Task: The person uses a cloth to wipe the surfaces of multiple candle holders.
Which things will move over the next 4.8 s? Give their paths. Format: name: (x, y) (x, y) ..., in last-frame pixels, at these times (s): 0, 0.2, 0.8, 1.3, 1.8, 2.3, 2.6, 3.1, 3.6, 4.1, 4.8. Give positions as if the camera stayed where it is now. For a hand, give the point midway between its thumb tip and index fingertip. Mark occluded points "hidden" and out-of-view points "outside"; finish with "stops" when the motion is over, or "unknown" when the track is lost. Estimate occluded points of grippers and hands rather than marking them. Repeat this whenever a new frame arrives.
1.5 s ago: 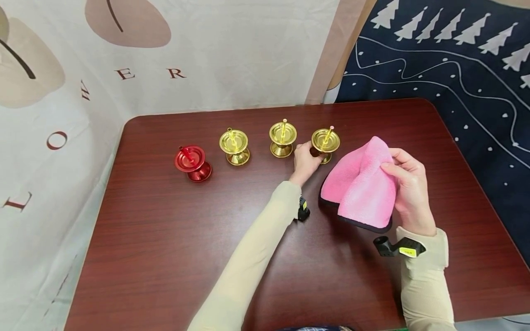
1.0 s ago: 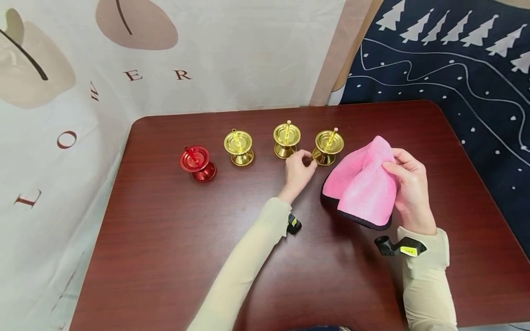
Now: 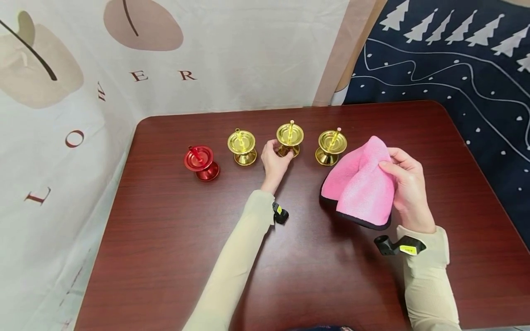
pink cloth with black edge: (360, 184) (360, 184) (359, 184) (358, 185) (351, 184) (343, 182) (335, 179) (325, 175) stops
gold candle holder: (289, 141) (289, 141) (290, 141) (291, 142) (291, 145) (291, 150) (293, 153) (295, 155) (297, 157) (299, 158) (305, 162)
left hand: (278, 147) (279, 146) (281, 147) (283, 148) (282, 151) (283, 157) (285, 160) (285, 163) (289, 165) (289, 165) (293, 171)
right hand: (374, 155) (374, 155) (371, 156) (371, 157) (362, 156) (354, 155) (346, 153) (336, 147) (324, 147) (313, 153) (315, 150)

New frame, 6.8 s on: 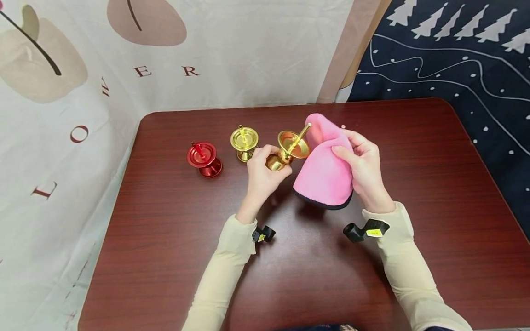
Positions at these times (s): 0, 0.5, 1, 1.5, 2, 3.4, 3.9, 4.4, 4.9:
pink cloth with black edge: (325, 165) (320, 170) (323, 171) (325, 177) (324, 179) (325, 172) (322, 182) (322, 179) (321, 170)
gold candle holder: (288, 152) (292, 152) (297, 152) stops
right hand: (326, 137) (314, 148) (319, 145) (318, 153) (315, 156) (320, 150) (315, 156) (310, 158) (320, 147)

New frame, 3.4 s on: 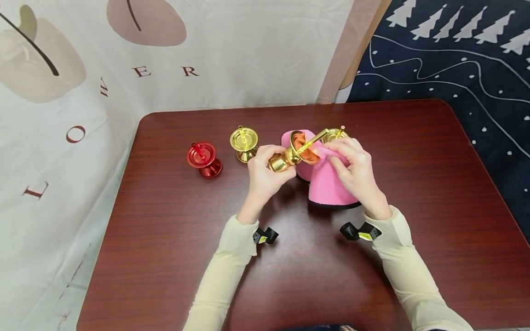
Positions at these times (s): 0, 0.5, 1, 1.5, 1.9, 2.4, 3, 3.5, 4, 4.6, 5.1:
pink cloth with black edge: (325, 173) (322, 183) (322, 180) (321, 170) (325, 182) (309, 185) (311, 182) (311, 180) (305, 182) (312, 175) (306, 178)
gold candle holder: (297, 153) (297, 152) (297, 152) (297, 152) (289, 148) (295, 146) (303, 141) (306, 138) (307, 135) (297, 134) (301, 137)
left hand: (283, 161) (282, 159) (282, 159) (283, 160) (279, 157) (286, 156) (292, 159) (286, 157) (282, 149) (275, 150) (276, 154)
right hand: (320, 151) (315, 156) (310, 158) (320, 148) (322, 158) (311, 155) (312, 150) (316, 149) (309, 156) (304, 156) (300, 158)

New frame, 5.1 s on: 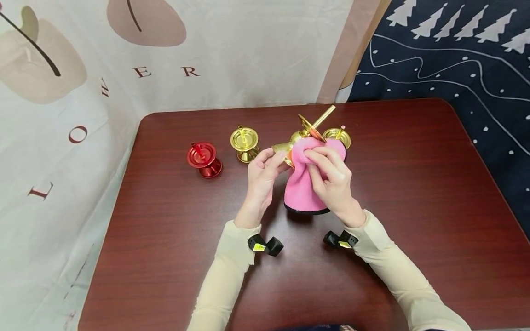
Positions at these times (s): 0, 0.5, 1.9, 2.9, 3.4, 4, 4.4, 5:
pink cloth with black edge: (306, 177) (308, 182) (319, 181) (315, 182) (311, 184) (309, 184) (312, 189) (312, 182)

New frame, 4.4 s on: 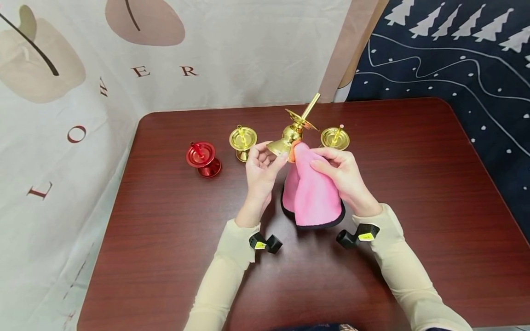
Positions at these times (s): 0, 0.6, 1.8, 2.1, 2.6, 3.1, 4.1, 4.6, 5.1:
pink cloth with black edge: (311, 188) (311, 181) (316, 188) (322, 186) (331, 186) (334, 186) (333, 186) (330, 184) (329, 180)
gold candle holder: (292, 133) (294, 137) (286, 150) (290, 147) (291, 144) stops
left hand: (273, 150) (281, 152) (284, 157) (285, 155) (286, 149) (285, 146) (286, 146) (280, 145) (267, 156)
right hand: (303, 156) (306, 151) (306, 158) (318, 157) (331, 155) (337, 155) (336, 157) (334, 154) (335, 150)

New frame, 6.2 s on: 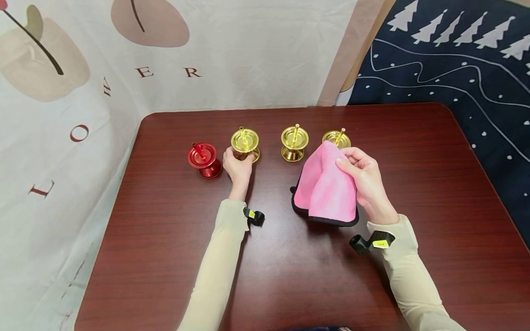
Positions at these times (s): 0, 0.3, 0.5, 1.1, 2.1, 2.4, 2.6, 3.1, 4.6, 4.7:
pink cloth with black edge: (325, 185) (326, 185) (326, 185) (326, 185) (325, 182) (323, 180) (322, 179) (318, 175) (321, 177) (324, 175)
gold candle holder: (246, 145) (246, 145) (246, 145) (248, 147) (261, 153) (268, 155) (276, 159) (287, 160) (300, 162) (300, 162)
left hand: (238, 151) (240, 153) (241, 153) (241, 151) (254, 159) (262, 162) (269, 165) (278, 169) (291, 172) (291, 173)
right hand: (330, 156) (331, 157) (330, 157) (330, 157) (332, 151) (332, 150) (330, 149) (324, 143) (315, 146) (319, 143)

